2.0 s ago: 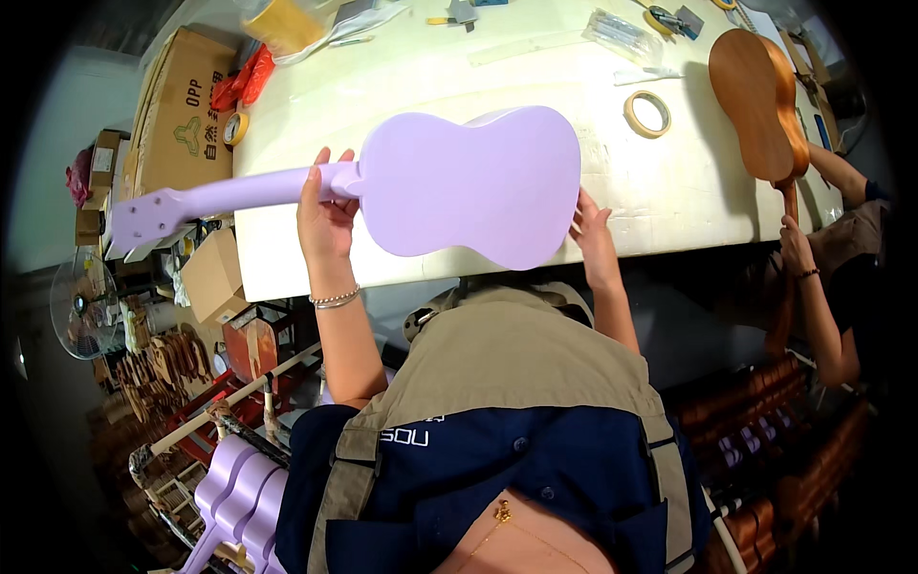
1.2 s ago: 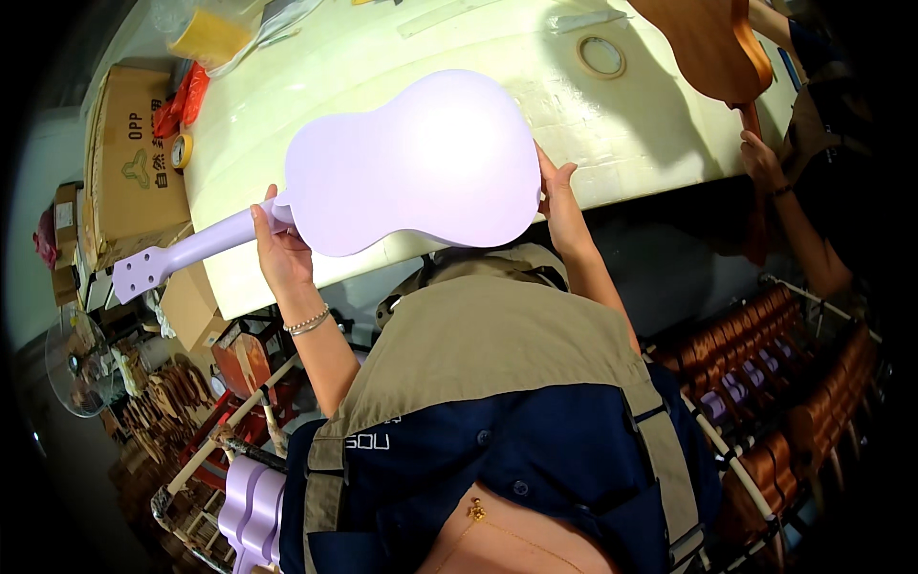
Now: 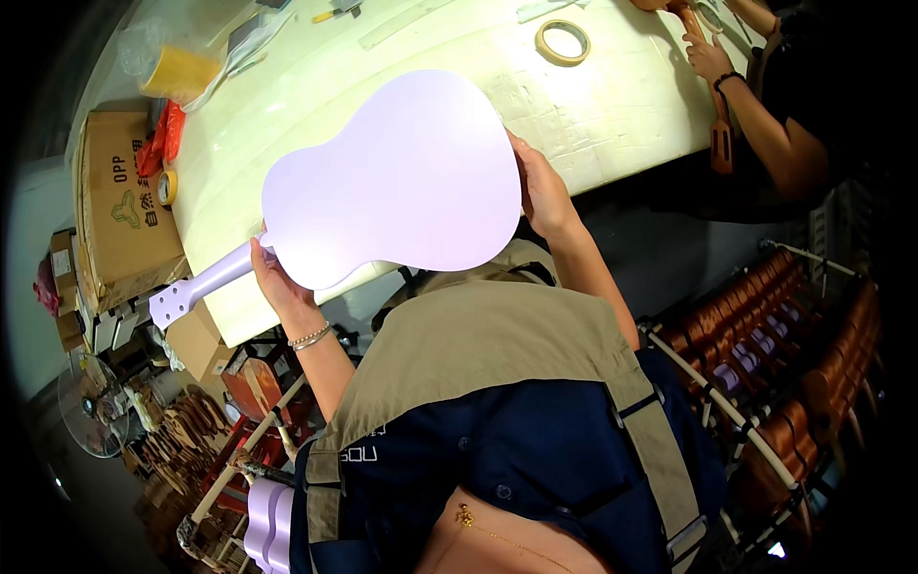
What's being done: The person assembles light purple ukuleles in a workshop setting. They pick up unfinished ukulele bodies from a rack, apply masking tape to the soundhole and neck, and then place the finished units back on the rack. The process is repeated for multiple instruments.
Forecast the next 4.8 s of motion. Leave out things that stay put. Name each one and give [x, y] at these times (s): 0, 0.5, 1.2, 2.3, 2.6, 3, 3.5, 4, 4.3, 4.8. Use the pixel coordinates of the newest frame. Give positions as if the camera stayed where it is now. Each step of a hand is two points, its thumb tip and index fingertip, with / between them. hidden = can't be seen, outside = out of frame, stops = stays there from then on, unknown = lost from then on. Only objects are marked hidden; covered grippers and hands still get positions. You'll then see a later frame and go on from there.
light purple ukulele: [373, 184] [373, 195] [388, 200] [393, 190] [393, 189] [371, 200] [329, 182] [308, 163] [290, 164] [296, 175]
masking tape roll: [562, 42] [562, 42] [562, 42] [562, 42] [562, 42] [562, 42] [562, 42] [446, 12] [259, 19] [215, 46]
left hand: [252, 241]/[272, 217] [250, 234]/[269, 208] [300, 242]/[304, 205] [254, 245]/[261, 184] [249, 257]/[256, 204] [243, 274]/[236, 230] [208, 163]/[174, 151] [221, 126]/[170, 91] [183, 116]/[172, 84] [255, 99]/[225, 95]
right hand: [521, 136]/[485, 122] [547, 134]/[500, 134] [551, 190]/[551, 157] [573, 135]/[536, 139] [535, 138]/[503, 148] [495, 150]/[470, 166] [534, 112]/[537, 98] [457, 22]/[454, 23] [323, 62]/[314, 50] [295, 98]/[266, 73]

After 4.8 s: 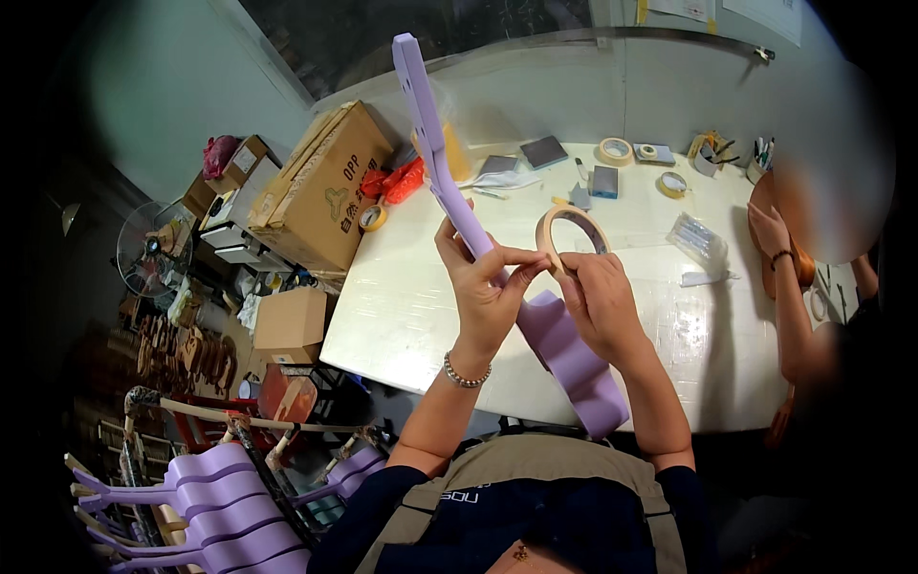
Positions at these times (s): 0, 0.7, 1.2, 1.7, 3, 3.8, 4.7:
light purple ukulele: [542, 319] [539, 325] [526, 337] [525, 327] [553, 326] [428, 251] [355, 323]
masking tape roll: [572, 240] [574, 257] [633, 238] [580, 228] [613, 210] [655, 328] [655, 328]
small piece of masking tape: hidden hidden [526, 274] [529, 264] [435, 133] hidden hidden
left hand: [548, 263]/[539, 249] [544, 277]/[534, 257] [523, 274]/[516, 270] [510, 266]/[513, 264] [523, 275]/[489, 223] [432, 250]/[414, 234] [318, 347]/[298, 338]
right hand: [563, 279]/[562, 256] [567, 287]/[573, 244] [657, 213]/[644, 212] [536, 277]/[549, 262] [610, 221]/[611, 190] [632, 357]/[644, 335] [600, 345]/[598, 326]

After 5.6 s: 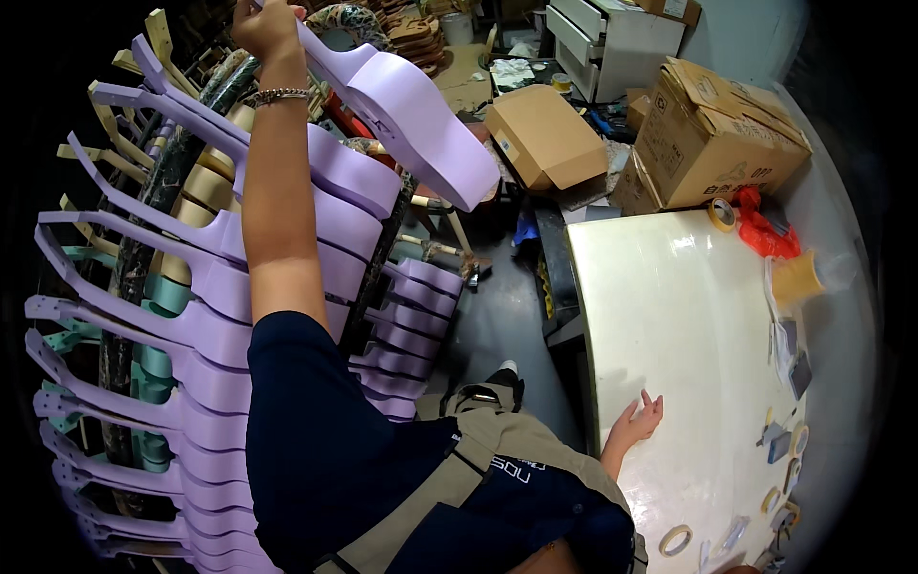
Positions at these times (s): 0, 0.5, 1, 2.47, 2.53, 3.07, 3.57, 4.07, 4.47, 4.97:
light purple ukulele: [387, 100] [330, 116] [343, 152] stops
small plain cardboard box: [546, 138] [546, 138] [546, 138] [546, 138] [548, 138] [559, 143] [545, 147] [561, 137] [571, 147] [571, 147]
left hand: outside [254, 33]/[239, 37] [275, 28]/[212, 51] [515, 145]/[497, 157] [520, 144]/[498, 155] [538, 147]/[518, 153] [509, 156]/[502, 168] [536, 142]/[532, 151] [526, 137]/[512, 143] [460, 309]/[464, 315]
right hand: [637, 403]/[646, 393] [643, 387]/[650, 379] [639, 391]/[643, 383] [634, 281]/[651, 272] [633, 281]/[651, 272] [636, 284]/[651, 271] [636, 282]/[651, 272] [634, 284]/[651, 273] [639, 282]/[653, 273] [638, 263]/[650, 254]

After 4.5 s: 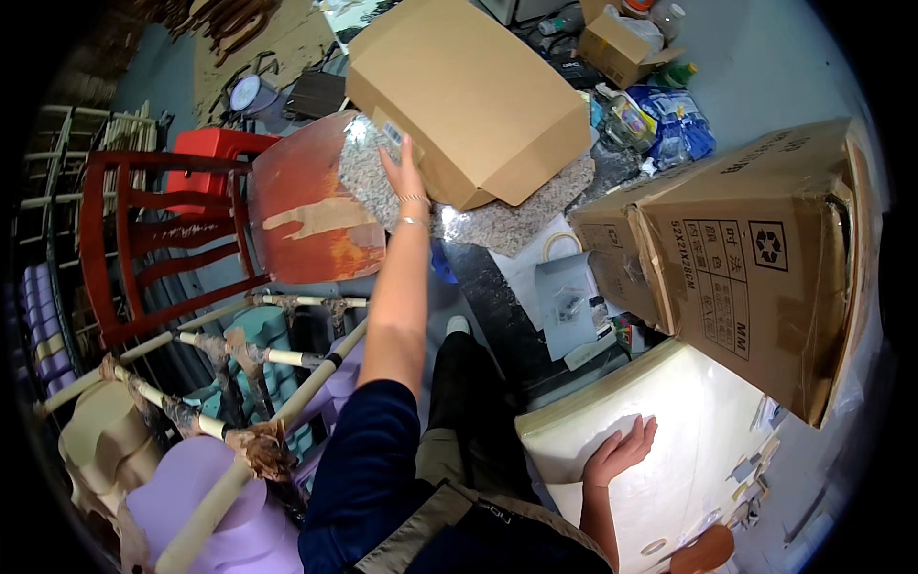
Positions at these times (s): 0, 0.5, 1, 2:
left hand: [406, 145]/[385, 148] [403, 383]/[410, 385] [279, 392]/[282, 413] [289, 410]/[286, 416]
right hand: [622, 435]/[642, 419] [624, 416]/[642, 400] stops

